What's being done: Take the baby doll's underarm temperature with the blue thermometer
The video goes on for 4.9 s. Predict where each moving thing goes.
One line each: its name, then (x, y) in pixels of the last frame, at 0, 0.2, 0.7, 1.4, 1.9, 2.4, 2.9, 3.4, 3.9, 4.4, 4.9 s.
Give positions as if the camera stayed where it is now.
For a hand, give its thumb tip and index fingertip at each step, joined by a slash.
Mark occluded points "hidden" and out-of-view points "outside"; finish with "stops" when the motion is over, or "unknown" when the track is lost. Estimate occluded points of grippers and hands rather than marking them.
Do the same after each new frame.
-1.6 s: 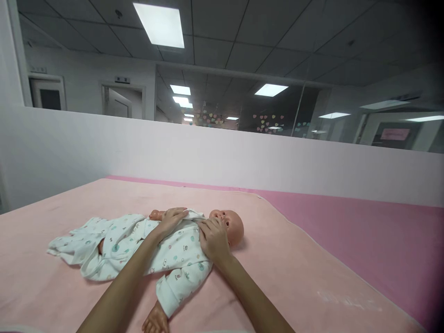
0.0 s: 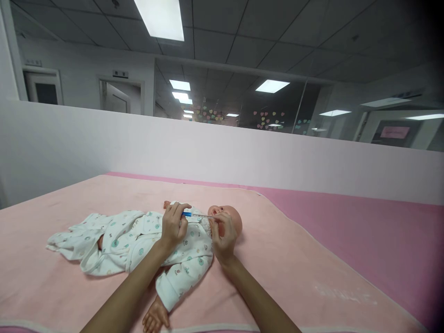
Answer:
blue-tipped glass thermometer: (200, 216) (200, 216) (201, 215) (201, 214) (201, 214) (201, 214) (201, 214) (201, 215) (201, 214) (220, 207) (240, 266)
left hand: (183, 216)/(191, 209) (183, 216)/(191, 209) (185, 212)/(192, 208) (186, 214)/(193, 207) (186, 214)/(193, 207) (187, 213)/(193, 207) (187, 213)/(194, 207) (187, 215)/(194, 208) (187, 214)/(193, 208) (191, 211)/(195, 209) (196, 225)/(205, 221)
right hand: (217, 222)/(213, 219) (216, 221)/(213, 219) (218, 220)/(213, 214) (217, 220)/(214, 213) (216, 219)/(215, 213) (217, 219)/(215, 213) (218, 219)/(216, 212) (217, 219)/(217, 212) (217, 219)/(216, 213) (242, 216)/(238, 210) (257, 285)/(252, 282)

